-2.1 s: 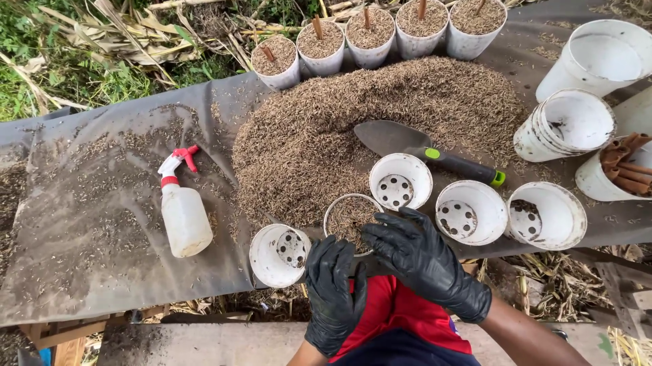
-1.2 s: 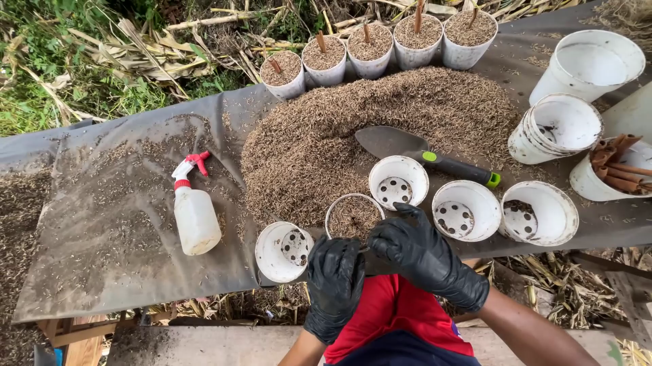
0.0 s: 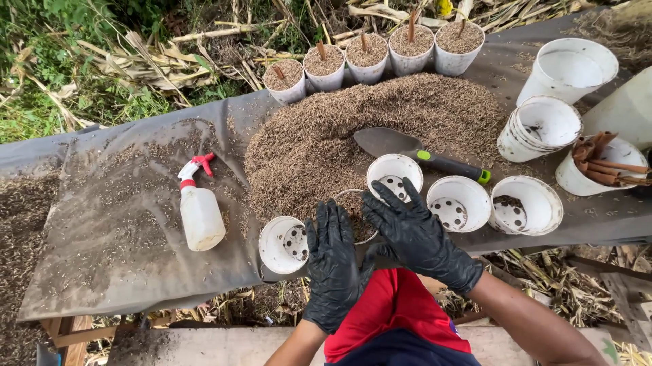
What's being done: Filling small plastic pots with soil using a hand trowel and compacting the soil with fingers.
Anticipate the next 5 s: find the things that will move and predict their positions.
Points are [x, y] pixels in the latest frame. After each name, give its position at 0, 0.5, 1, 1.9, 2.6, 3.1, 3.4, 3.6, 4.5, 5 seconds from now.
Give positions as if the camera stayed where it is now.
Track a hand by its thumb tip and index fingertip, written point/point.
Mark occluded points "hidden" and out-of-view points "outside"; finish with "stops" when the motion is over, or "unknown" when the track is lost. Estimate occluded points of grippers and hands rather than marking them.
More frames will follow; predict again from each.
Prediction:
left hand: [353, 239]/[341, 208] [376, 243]/[344, 203] [373, 239]/[349, 202] [377, 258]/[353, 218] [357, 244]/[360, 233] [362, 246]/[346, 220] [367, 254]/[345, 220] [371, 256]/[345, 218] [352, 259]/[342, 215] [357, 259]/[339, 202]
right hand: [363, 259]/[362, 204] [363, 261]/[356, 201] [365, 242]/[352, 201] [384, 237]/[363, 219] [370, 235]/[368, 230] [377, 235]/[366, 221] [388, 224]/[375, 200] [377, 234]/[366, 207] [368, 251]/[356, 208] [374, 260]/[365, 219]

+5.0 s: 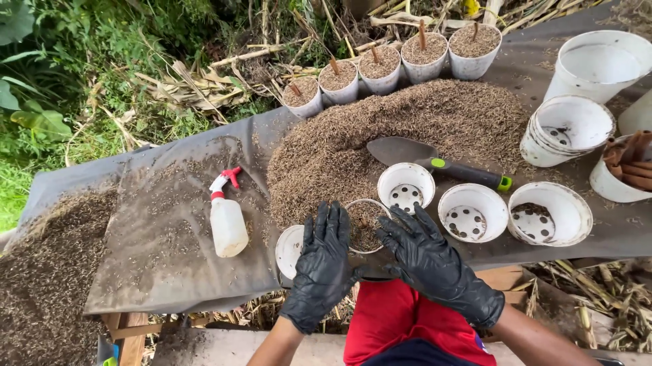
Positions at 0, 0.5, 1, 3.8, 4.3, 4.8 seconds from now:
left hand: [369, 267]/[347, 211] [368, 269]/[360, 211] [366, 270]/[363, 218] [365, 246]/[363, 249] [386, 271]/[360, 233] [390, 267]/[358, 226]
right hand: [386, 269]/[375, 228] [380, 261]/[371, 219] [384, 261]/[366, 217] [382, 246]/[382, 246] [389, 247]/[377, 228] [387, 246]/[373, 214]

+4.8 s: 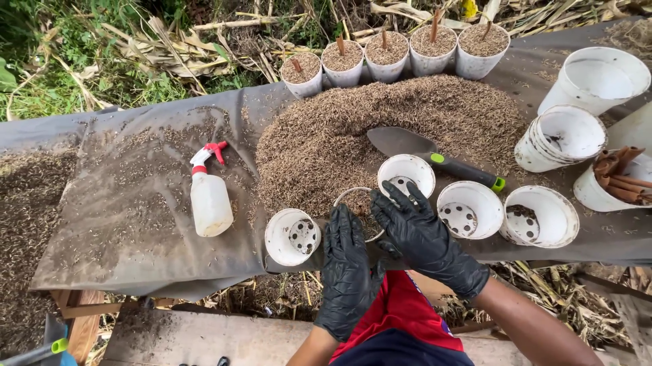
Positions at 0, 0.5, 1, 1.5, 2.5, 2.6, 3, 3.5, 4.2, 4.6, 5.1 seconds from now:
hand trowel with black and green handle: [429, 155] [429, 155] [429, 155] [429, 155] [429, 155] [429, 155] [430, 156] [455, 127] [420, 127] [439, 135] [424, 167]
left hand: [382, 259]/[355, 215] [351, 237]/[349, 208] [372, 245]/[354, 204] [381, 264]/[357, 221] [362, 256]/[357, 239] [360, 266]/[357, 260] [369, 291]/[360, 294] [354, 289]/[352, 284] [378, 261]/[330, 236] [386, 231]/[329, 207] [390, 229]/[331, 199]
right hand: [379, 237]/[369, 204] [387, 221]/[366, 202] [382, 222]/[359, 200] [376, 248]/[367, 212] [405, 233]/[399, 199] [440, 195]/[440, 175] [438, 175]/[449, 162] [448, 128]/[466, 137] [426, 129]/[424, 133] [451, 143]/[447, 126] [433, 172]/[440, 158]

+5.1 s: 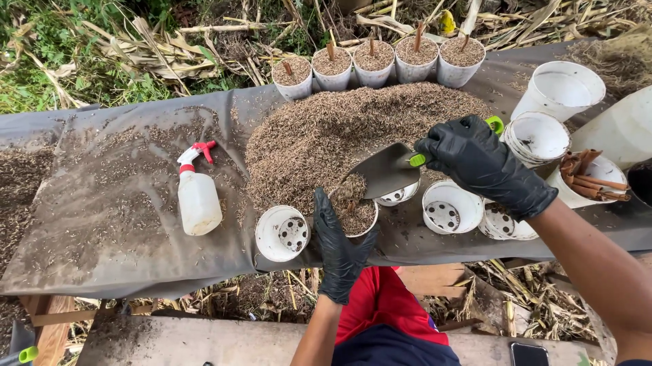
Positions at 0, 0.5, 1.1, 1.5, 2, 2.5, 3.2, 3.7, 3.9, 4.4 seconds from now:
hand trowel with black and green handle: [410, 164] [412, 160] [417, 173] [454, 126] [385, 140] [401, 130] [420, 165] [421, 171] [422, 176] [454, 117]
left hand: [378, 222]/[322, 192] [376, 226]/[327, 195] [367, 233]/[337, 203] [370, 234]/[337, 203] [371, 234]/[335, 203] [369, 230]/[334, 199] [377, 222]/[336, 187] [373, 225]/[338, 192] [372, 225]/[339, 191] [368, 225]/[331, 195]
right hand: [418, 168]/[424, 155] [425, 154]/[435, 149] [427, 167]/[426, 157] [465, 116]/[493, 123] [400, 142]/[396, 140] [413, 135]/[406, 123] [438, 148]/[428, 144] [456, 155]/[425, 151] [448, 158]/[420, 156] [451, 117]/[478, 115]

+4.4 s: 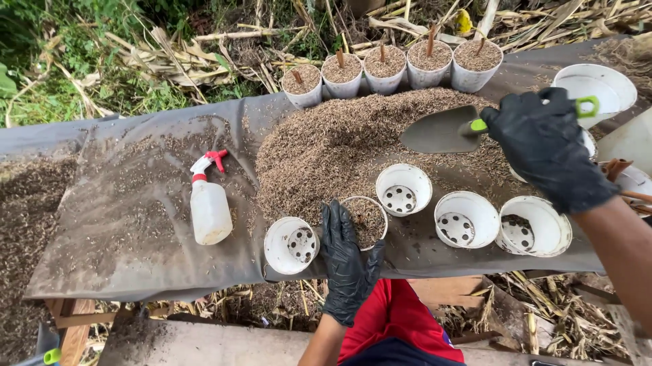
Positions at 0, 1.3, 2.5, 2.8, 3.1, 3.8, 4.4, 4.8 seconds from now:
hand trowel with black and green handle: [471, 126] [431, 172] [440, 187] [439, 193] [435, 189] [441, 194] [404, 143] [419, 135]
right hand: [468, 127]/[497, 125] [447, 170]/[446, 153] [450, 181]/[457, 157] [442, 191]/[439, 157] [454, 177]/[454, 172] [465, 178]/[476, 177] [412, 133]/[414, 146] [427, 126]/[413, 138]

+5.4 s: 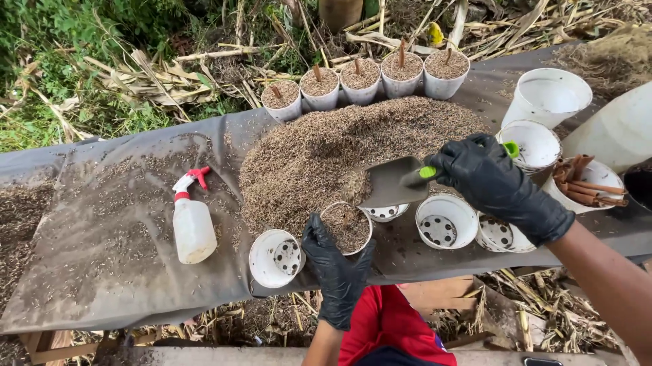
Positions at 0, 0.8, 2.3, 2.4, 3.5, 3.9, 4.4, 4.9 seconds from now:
hand trowel with black and green handle: [419, 175] [414, 185] [417, 205] [416, 200] [417, 215] [429, 189] [418, 159] [412, 165]
left hand: [371, 239]/[314, 216] [370, 240]/[321, 208] [367, 243]/[335, 209] [367, 242]/[334, 209] [368, 249]/[335, 219] stops
right hand: [433, 166]/[425, 160] [425, 188]/[432, 178] [416, 198]/[445, 189] [418, 194]/[458, 197] [437, 204]/[459, 212] [441, 189]/[433, 161] [429, 156]/[414, 163] [420, 154]/[425, 162]

